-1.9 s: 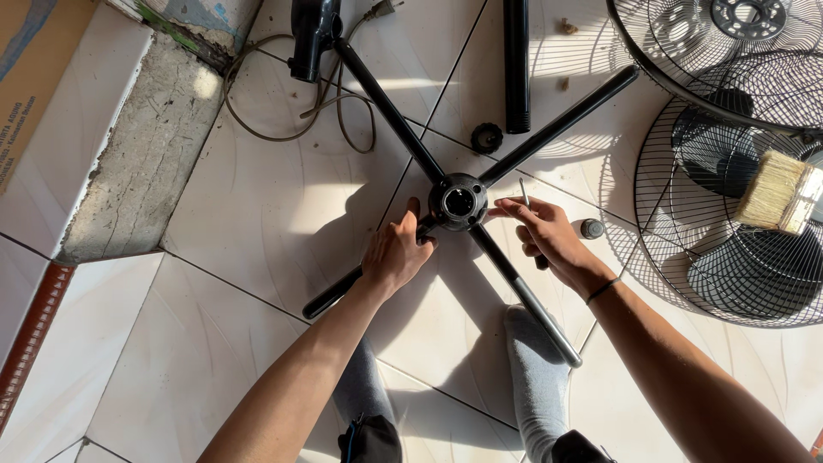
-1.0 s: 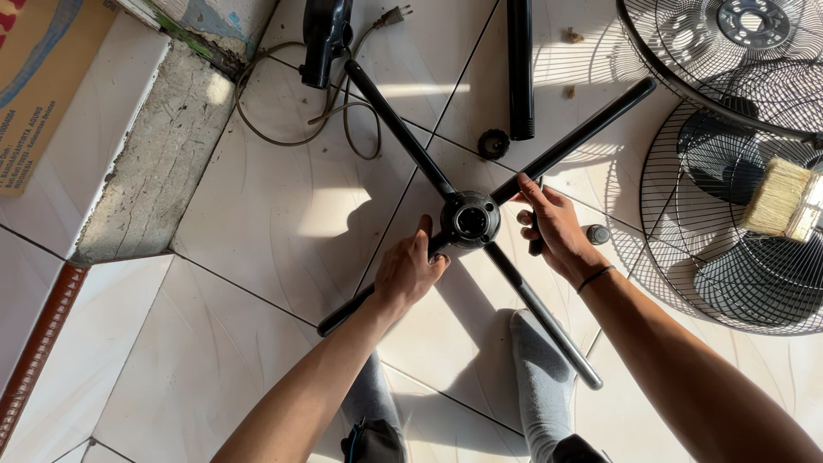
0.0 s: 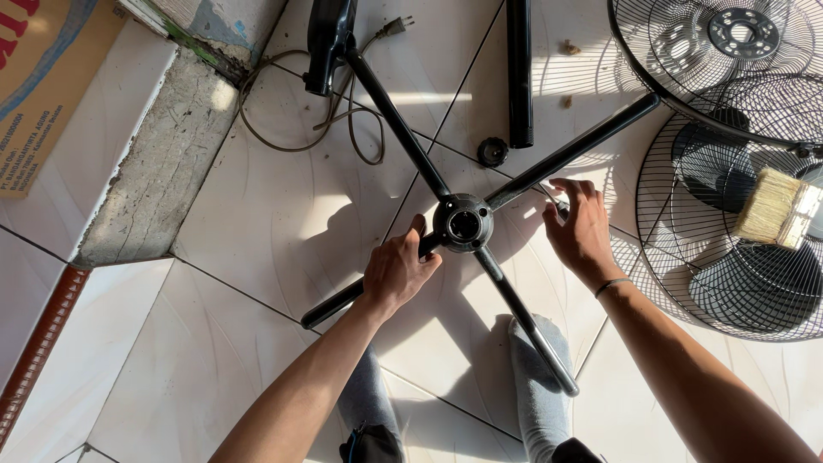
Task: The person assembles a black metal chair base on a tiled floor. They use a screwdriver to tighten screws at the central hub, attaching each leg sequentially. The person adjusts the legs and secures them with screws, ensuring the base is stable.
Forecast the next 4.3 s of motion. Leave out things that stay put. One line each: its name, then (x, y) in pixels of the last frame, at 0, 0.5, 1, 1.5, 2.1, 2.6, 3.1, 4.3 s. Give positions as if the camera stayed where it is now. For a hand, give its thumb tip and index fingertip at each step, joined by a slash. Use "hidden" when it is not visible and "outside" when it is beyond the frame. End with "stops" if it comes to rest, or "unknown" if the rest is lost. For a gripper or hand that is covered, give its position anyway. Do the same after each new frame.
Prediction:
black four-legged metal base: (463, 223) (471, 225) (539, 145) (565, 132) (547, 152) (594, 103) (629, 91) (479, 159)
left hand: (436, 251)/(419, 252) (445, 257)/(423, 213) (467, 186)/(451, 176) (515, 154)/(551, 153) (512, 167)/(539, 165) (447, 197)/(458, 205) (414, 186)/(388, 146) (420, 220)/(405, 216)
right hand: (551, 206)/(555, 182) (557, 165)/(546, 172) (690, 80)/(722, 58) (704, 173)/(797, 152) (609, 246)/(673, 250) (720, 146)/outside outside (519, 236)/(525, 199)

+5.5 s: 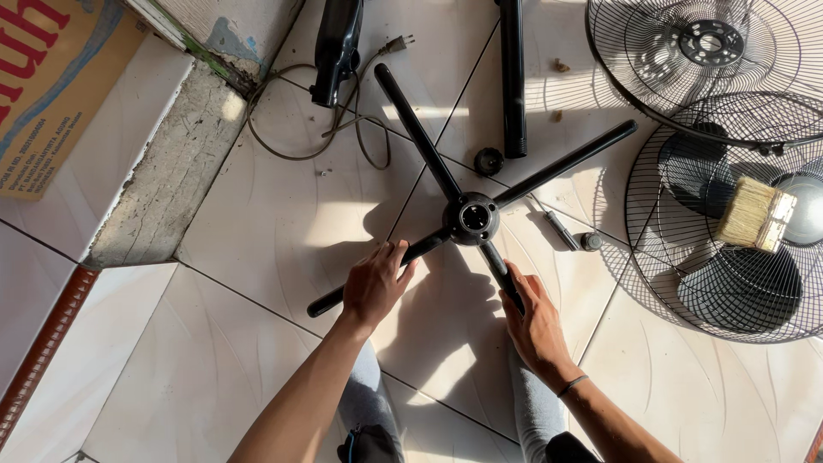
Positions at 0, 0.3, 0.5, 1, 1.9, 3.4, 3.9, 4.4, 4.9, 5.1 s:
black four-legged metal base: (472, 217) (480, 189) (482, 185) (482, 193) stops
small metal screw: (323, 172) (323, 172) (323, 172) (323, 172) (323, 172) (323, 172) (346, 175) (369, 177) (392, 180) (440, 183)
left hand: (413, 257)/(403, 247) (419, 236)/(414, 218) (420, 233)/(419, 214) (435, 236)/(433, 214) (437, 232)/(425, 188) (329, 201)/(326, 182) (337, 201)/(338, 186) (334, 197)/(331, 178) (407, 187)/(403, 187) (448, 187)/(446, 189)
right hand: (503, 295)/(507, 258) (511, 264)/(514, 231) (513, 258)/(516, 231) (517, 265)/(521, 236) (472, 237)/(480, 199) (412, 206)/(413, 175) (416, 208)/(415, 177) (420, 209)/(419, 181) (437, 203)/(438, 184) (459, 197)/(461, 186)

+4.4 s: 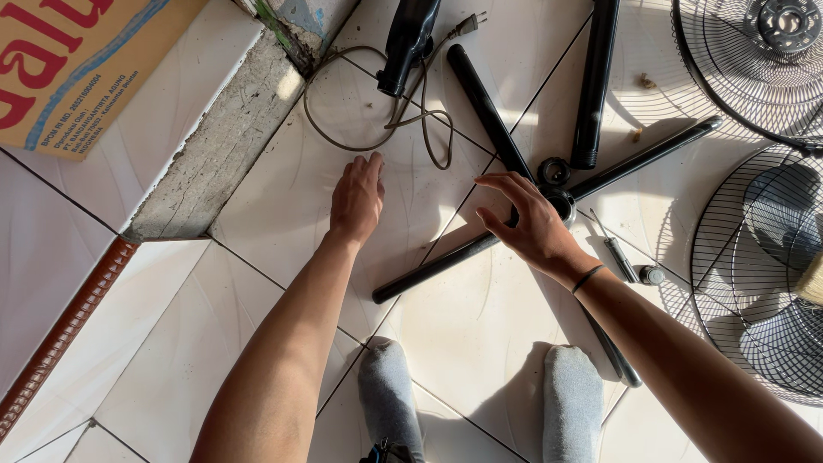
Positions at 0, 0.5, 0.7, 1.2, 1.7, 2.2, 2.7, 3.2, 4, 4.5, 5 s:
black-handled screwdriver: (615, 250) (615, 250) (615, 250) (615, 250) (615, 250) (615, 250) (639, 222) (631, 233) (621, 251) (586, 227) (579, 227)
small metal screw: (431, 175) (459, 183) (516, 196) (566, 214) (584, 220) (569, 215) (561, 213) (553, 208) (560, 221) (552, 222) hidden
left hand: (378, 184)/(378, 163) (463, 186)/(458, 186) (510, 194)/(508, 196) (546, 205)/(548, 210) (552, 222)/(558, 222) (547, 208)/(538, 219) (538, 206)/(529, 218) (532, 203)/(528, 213) (542, 219)/(546, 232) (536, 220)/(533, 223) (530, 237)/(527, 184)
right hand: (478, 214)/(479, 182) (500, 211)/(503, 190) (526, 209)/(528, 196) (556, 222)/(557, 215) (569, 226)/(570, 214) (597, 213)/(609, 202) (604, 220)/(607, 215) (588, 237)/(584, 223) (576, 261)/(566, 224) (589, 245)/(562, 226) (580, 240)/(554, 223)

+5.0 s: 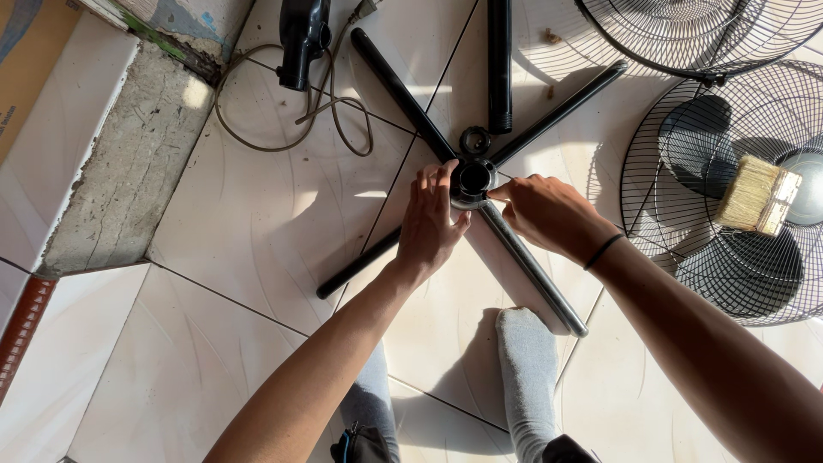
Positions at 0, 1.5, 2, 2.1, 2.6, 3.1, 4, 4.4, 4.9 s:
left hand: (468, 213)/(452, 160) (466, 214)/(454, 159) (468, 215)/(457, 161) (467, 216)/(456, 161) (465, 215)/(456, 161) (473, 231)/(464, 173) (464, 227)/(460, 174) (466, 231)/(469, 179) (471, 227)/(471, 175)
right hand: (514, 207)/(489, 195) (500, 209)/(498, 181) (489, 184)/(496, 188) (489, 183)/(496, 188) (491, 198)/(485, 170) (498, 204)/(504, 188) (479, 198)/(490, 176) (492, 204)/(502, 175) (480, 203)/(479, 182)

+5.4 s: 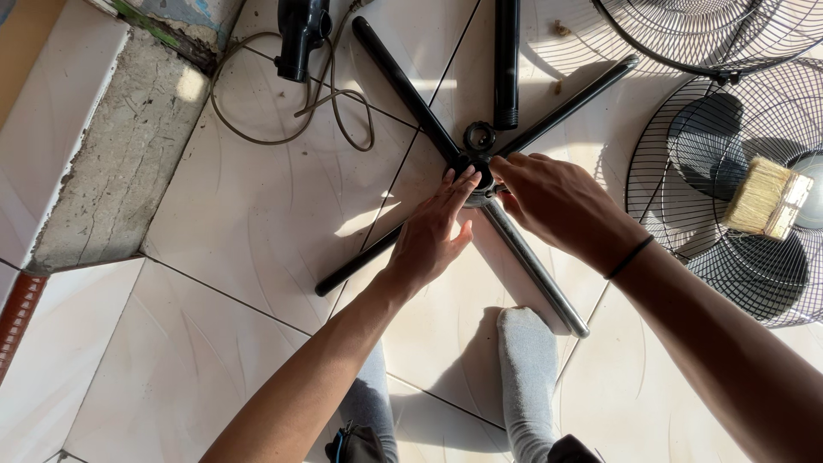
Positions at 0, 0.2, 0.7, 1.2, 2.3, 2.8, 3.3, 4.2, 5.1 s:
left hand: (470, 224)/(475, 173) (471, 225)/(476, 173) (469, 224)/(476, 175) (468, 225)/(475, 176) (458, 215)/(446, 154) (457, 217)/(447, 157) (462, 215)/(452, 158) (464, 230)/(459, 174) (465, 231)/(464, 170)
right hand: (491, 196)/(494, 173) (501, 204)/(511, 193) (497, 205)/(496, 185) (490, 198)/(504, 191) (497, 200)/(498, 177) (492, 197)/(495, 175) (501, 198)/(500, 186) (497, 188)/(485, 167) (492, 198)/(493, 185)

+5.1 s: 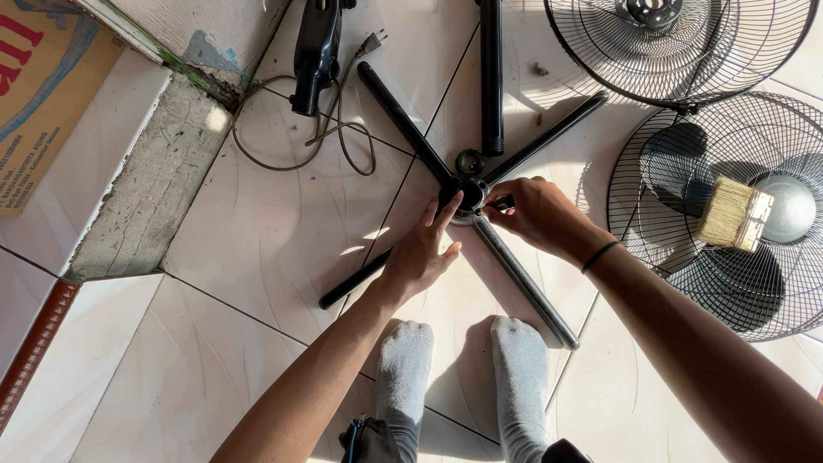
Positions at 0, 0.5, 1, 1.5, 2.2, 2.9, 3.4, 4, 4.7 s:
black-handled screwdriver: (499, 203) (488, 213) (482, 214) (485, 204) (494, 182) (486, 184) stops
left hand: (460, 247)/(457, 191) (428, 246)/(440, 189) (455, 229)/(460, 173) (467, 226)/(452, 176) stops
right hand: (481, 214)/(483, 203) (498, 227)/(506, 217) (491, 211)/(503, 217) (498, 211)/(502, 209) (506, 188)/(514, 184) (502, 179)/(511, 184) (494, 190)/(500, 176) (499, 190)/(508, 187) (496, 185)/(485, 176)

